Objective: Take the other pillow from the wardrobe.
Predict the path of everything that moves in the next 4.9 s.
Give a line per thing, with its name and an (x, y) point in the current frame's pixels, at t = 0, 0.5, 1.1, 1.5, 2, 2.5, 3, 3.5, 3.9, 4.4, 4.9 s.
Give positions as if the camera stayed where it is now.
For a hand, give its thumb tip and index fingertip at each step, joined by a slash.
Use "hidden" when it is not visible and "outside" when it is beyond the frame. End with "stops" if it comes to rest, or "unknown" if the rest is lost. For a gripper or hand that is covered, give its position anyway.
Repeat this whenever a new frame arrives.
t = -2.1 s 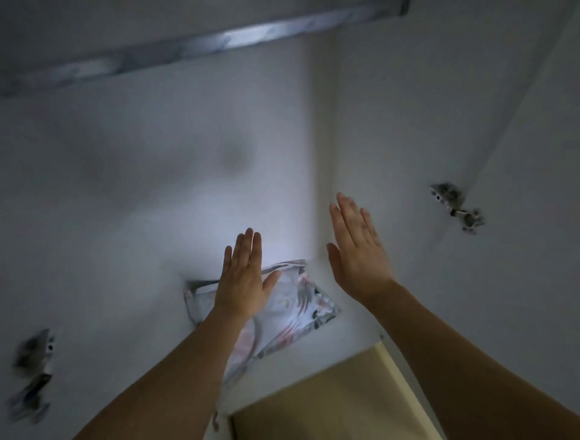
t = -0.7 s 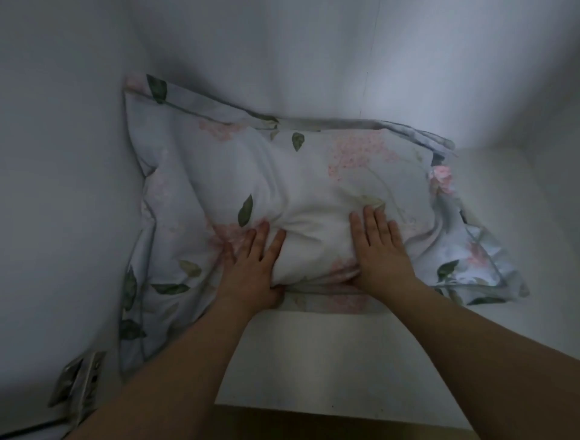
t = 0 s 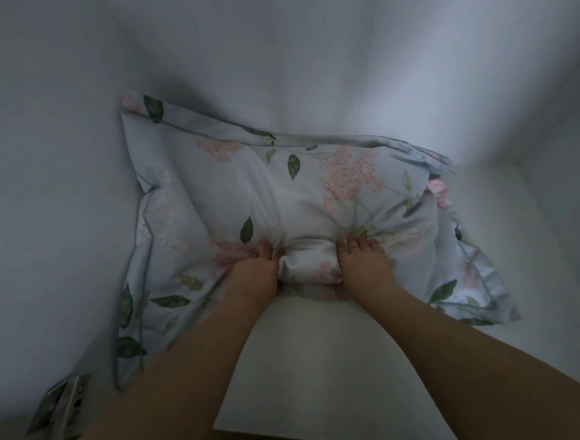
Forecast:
floral pillow: (290, 218) (372, 417) hidden hidden hidden hidden hidden hidden hidden hidden hidden
left hand: (273, 270)/(278, 247) (294, 365)/(286, 352) unknown
right hand: (331, 278)/(341, 235) (520, 381)/(490, 345) unknown

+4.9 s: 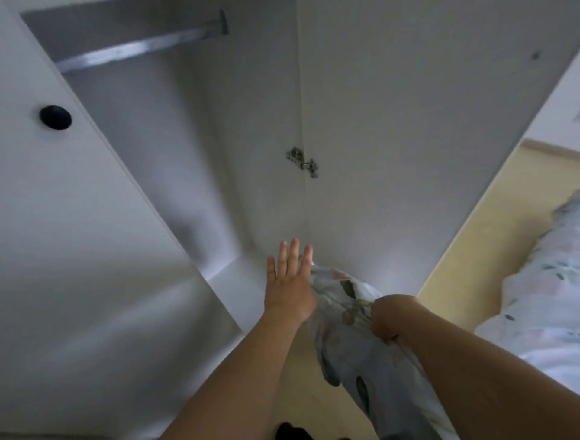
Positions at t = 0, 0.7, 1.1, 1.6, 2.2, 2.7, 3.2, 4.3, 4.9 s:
floral pillow: (376, 363) (520, 431) (509, 420) (422, 369) (347, 334) (327, 321) (367, 300) outside outside
white wardrobe door with black knob: (412, 136) (399, 128) (401, 142) (259, 129) (219, 138) (218, 134) (217, 138) hidden hidden
left hand: (306, 284)/(308, 242) (468, 240)/(498, 211) (451, 265)/(435, 262) (316, 290)/(308, 288) (257, 254)/(249, 228) (244, 251)/(240, 223) (328, 282)/(336, 244) outside outside
right hand: (386, 329)/(385, 324) (555, 403)/(552, 385) (537, 391)/(534, 379) (446, 345)/(442, 340) (367, 314)/(370, 310) (342, 289)/(340, 286) (389, 274)/(392, 276) outside outside

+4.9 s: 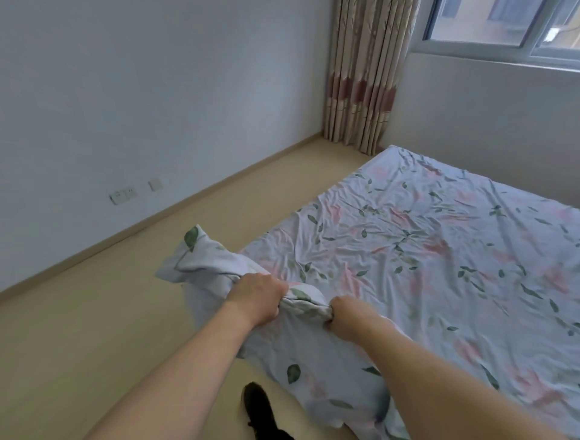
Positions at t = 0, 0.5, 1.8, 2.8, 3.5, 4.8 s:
floral pillow: (304, 340) (214, 223) (218, 111) (306, 83) (357, 73) (426, 72)
left hand: (271, 295)/(277, 295) (184, 198)/(187, 201) (214, 97)/(211, 95) (308, 73)/(307, 73) (359, 65)/(358, 64) (433, 68)/(432, 66)
right hand: (328, 320)/(333, 317) (236, 204)/(236, 208) (237, 107)/(235, 109) (320, 80)/(319, 80) (369, 70)/(369, 73) (437, 72)/(436, 73)

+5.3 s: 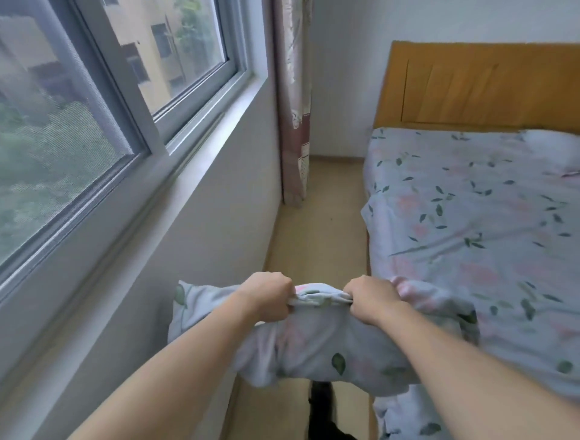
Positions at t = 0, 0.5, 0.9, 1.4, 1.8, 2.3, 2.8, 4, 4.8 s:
floral pillow: (322, 337) (349, 230) (343, 191) (339, 145) (356, 135) (385, 117) (388, 110) (418, 94) (421, 136)
left hand: (287, 303)/(283, 302) (327, 211)/(322, 210) (327, 168)/(323, 168) (328, 130)/(325, 130) (347, 120)/(344, 122) (379, 104)/(375, 105) (385, 96)/(382, 98) (415, 82)/(417, 86) (417, 144)/(419, 147)
right hand: (358, 300)/(353, 305) (383, 215)/(381, 213) (370, 177)/(366, 180) (366, 136)/(363, 136) (380, 126)/(378, 125) (408, 112)/(406, 112) (410, 105)/(409, 108) (442, 91)/(439, 92) (436, 146)/(437, 145)

